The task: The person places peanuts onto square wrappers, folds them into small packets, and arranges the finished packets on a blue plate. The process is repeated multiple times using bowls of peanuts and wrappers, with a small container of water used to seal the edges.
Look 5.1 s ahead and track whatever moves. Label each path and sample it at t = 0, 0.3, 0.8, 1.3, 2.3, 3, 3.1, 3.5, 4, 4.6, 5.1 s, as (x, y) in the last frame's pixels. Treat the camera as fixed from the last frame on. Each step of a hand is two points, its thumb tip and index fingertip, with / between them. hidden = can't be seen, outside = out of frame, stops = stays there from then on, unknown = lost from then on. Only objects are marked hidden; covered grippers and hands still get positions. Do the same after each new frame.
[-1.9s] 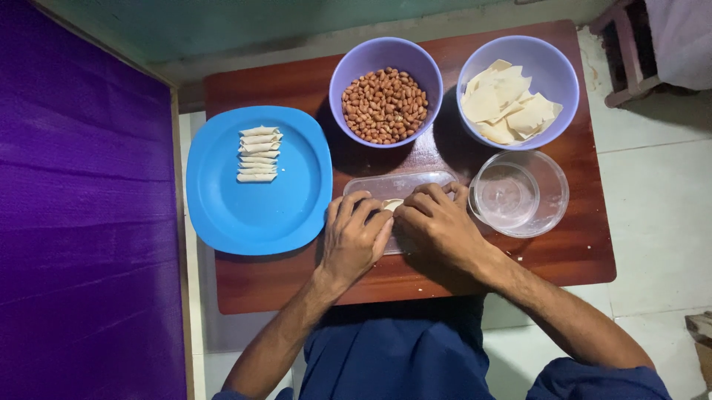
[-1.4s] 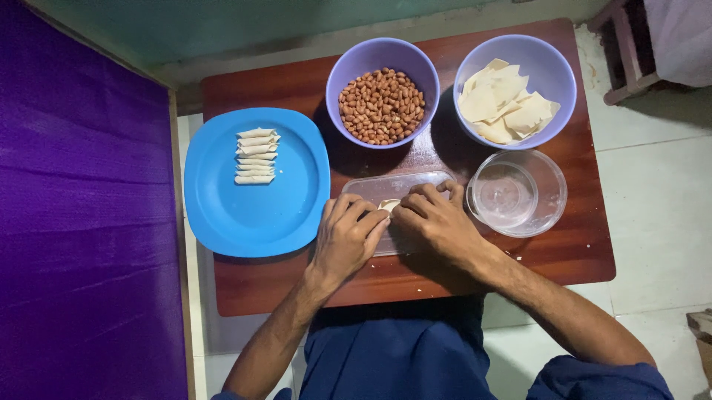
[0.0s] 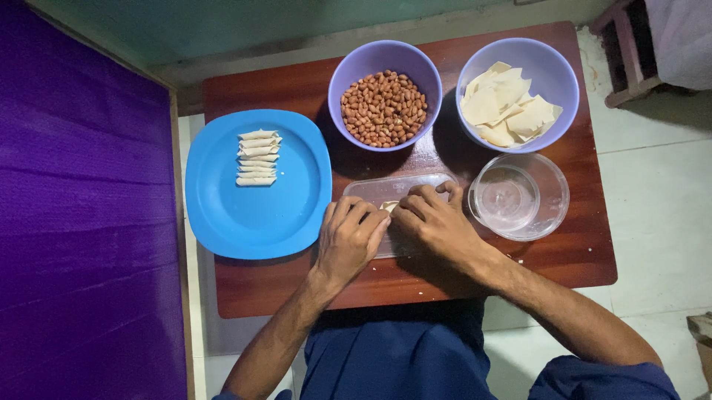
small rolled wrapper packet: (389, 207) (389, 206) (390, 205) (389, 202) (388, 198) (388, 197) (387, 199) (388, 195) (383, 198) (386, 205) (371, 211)
left hand: (388, 219)/(385, 217) (386, 218)/(386, 217) (387, 216)/(388, 214) (390, 214)/(387, 213) (387, 206)/(384, 205) (386, 203)/(381, 201) (386, 204)/(382, 200) (385, 199)/(380, 201) (375, 206)/(374, 201) (389, 225)/(395, 216) (372, 215)/(377, 207)
right hand: (403, 219)/(398, 215) (404, 216)/(399, 212) (402, 219)/(395, 213) (403, 215)/(397, 210) (404, 209)/(397, 202) (398, 207)/(392, 199) (399, 206)/(393, 199) (400, 203)/(395, 196) (399, 202)/(396, 202) (400, 211)/(399, 205) (408, 224)/(412, 206)

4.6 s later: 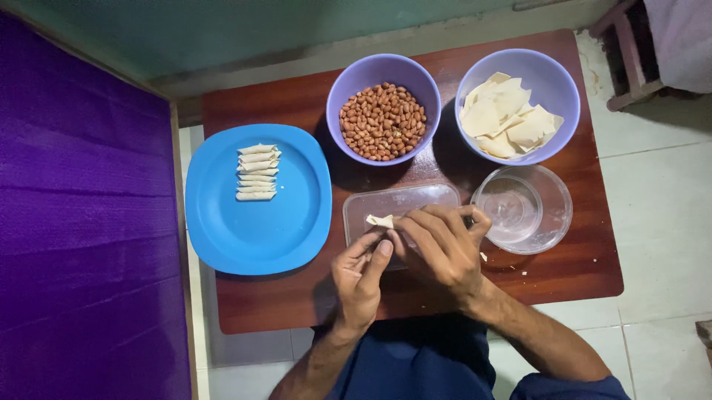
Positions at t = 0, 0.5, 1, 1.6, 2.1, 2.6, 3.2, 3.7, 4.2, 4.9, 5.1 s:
small rolled wrapper packet: (384, 221) (370, 225) (366, 228) (375, 244) (376, 250) (375, 252) (355, 253) (350, 244) (359, 242) (348, 250) (331, 252)
left hand: (388, 241)/(394, 231) (370, 231)/(375, 221) (364, 234)/(372, 222) (375, 250)/(382, 245) (376, 260)/(385, 249) (376, 257)/(373, 256) (355, 255)/(350, 258) (351, 246)/(348, 249) (356, 247)/(363, 244) (353, 257)/(352, 245) (338, 263)/(332, 244)
right hand: (397, 228)/(396, 223) (406, 242)/(410, 224) (469, 242)/(496, 227) (434, 289)/(451, 280) (396, 282)/(411, 277) (398, 264)/(408, 250) (498, 221)/(499, 222) (481, 217)/(485, 219) (390, 263)/(400, 237) (351, 252)/(356, 243) (333, 260)/(333, 250)

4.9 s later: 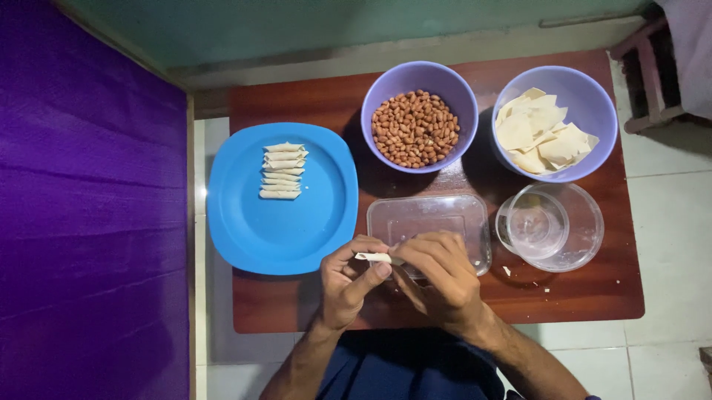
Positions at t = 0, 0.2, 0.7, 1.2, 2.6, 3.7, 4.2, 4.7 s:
small rolled wrapper packet: (377, 258) (359, 258) (317, 251) (278, 213) (276, 202) (268, 201) stops
left hand: (387, 265)/(385, 253) (371, 271)/(364, 250) (315, 263)/(309, 247) (268, 220)/(267, 210) (269, 207)/(269, 203) (406, 153)/(407, 109) (397, 142)/(395, 112) (395, 126)/(398, 105)
right hand: (391, 261)/(396, 253) (371, 267)/(371, 257) (329, 260)/(326, 251) (292, 216)/(295, 218) (301, 226)/(299, 225) (434, 152)/(431, 118) (410, 146)/(411, 105) (423, 126)/(416, 113)

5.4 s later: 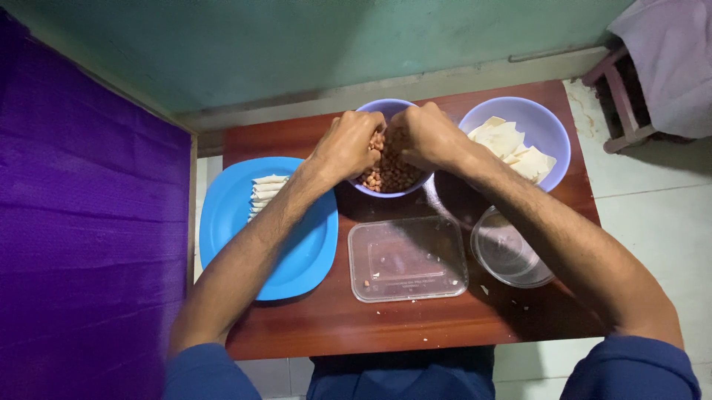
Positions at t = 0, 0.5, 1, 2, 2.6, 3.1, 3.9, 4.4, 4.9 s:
handful of peanuts: (380, 139) (381, 144) (389, 139) (396, 149) hidden hidden hidden hidden (387, 120)
left hand: (373, 152)/(378, 137) (375, 154)/(377, 144) (377, 151)/(378, 141) (385, 156)/(395, 138) (372, 157)/(385, 143) (375, 152)/(382, 143) (358, 145)/(362, 134) (355, 142)/(356, 139) (355, 148)/(358, 139)
right hand: (402, 152)/(391, 133) (405, 155)/(394, 136) (409, 147)/(406, 138) (409, 140)/(408, 132) (412, 143)/(405, 138) (405, 145)/(401, 137) (401, 159)/(386, 135) (388, 168)/(372, 151) (386, 133)/(376, 125)

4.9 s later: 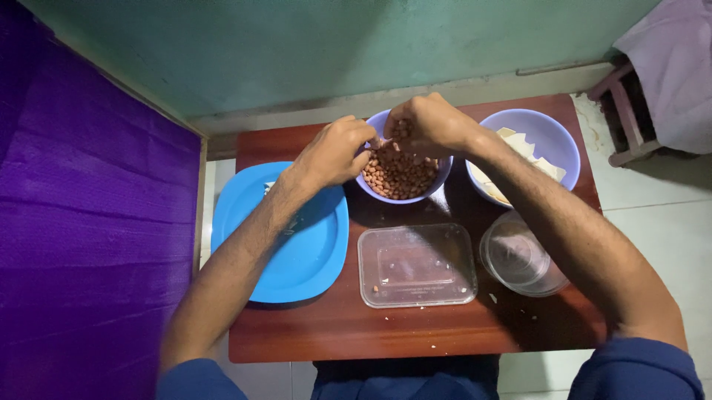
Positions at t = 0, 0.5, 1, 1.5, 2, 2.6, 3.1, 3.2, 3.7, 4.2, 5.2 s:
left hand: (369, 155)/(372, 147) (374, 158)/(377, 148) (384, 166)/(384, 155) (398, 184)/(398, 149) (396, 178)/(391, 165) (397, 156)/(393, 151) (398, 166)/(401, 156) (396, 165)/(400, 152) (413, 183)/(412, 155) (405, 173)/(411, 161) (397, 182)/(418, 149)
right hand: (400, 142)/(390, 133) (404, 150)/(392, 134) (394, 150)/(388, 134) (405, 147)/(396, 126) (406, 144)/(398, 122) (410, 127)/(405, 106) (419, 124)/(417, 108) (421, 123)/(421, 108) (431, 136)/(427, 120) (430, 155)/(420, 152) (444, 164)/(440, 152)

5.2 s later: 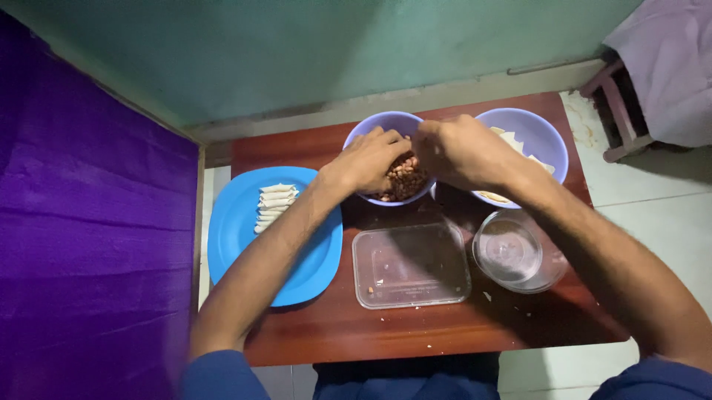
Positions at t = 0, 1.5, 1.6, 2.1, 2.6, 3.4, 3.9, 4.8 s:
flat square wrapper: hidden hidden hidden hidden hidden (489, 150) (498, 145) (503, 128)
left hand: (388, 184)/(408, 151) (378, 167)/(389, 122) (378, 166)/(388, 119) (376, 168)/(384, 144) (391, 131)/(368, 150) (454, 157)/(449, 144) (492, 155)/(489, 128) (494, 117)/(493, 109)
right hand: (430, 165)/(426, 153) (388, 122)/(388, 127) (393, 130)/(392, 130) (408, 155)/(401, 155) (422, 141)/(424, 136) (497, 183)/(484, 164) (517, 145)/(508, 139) (538, 159)/(528, 138)

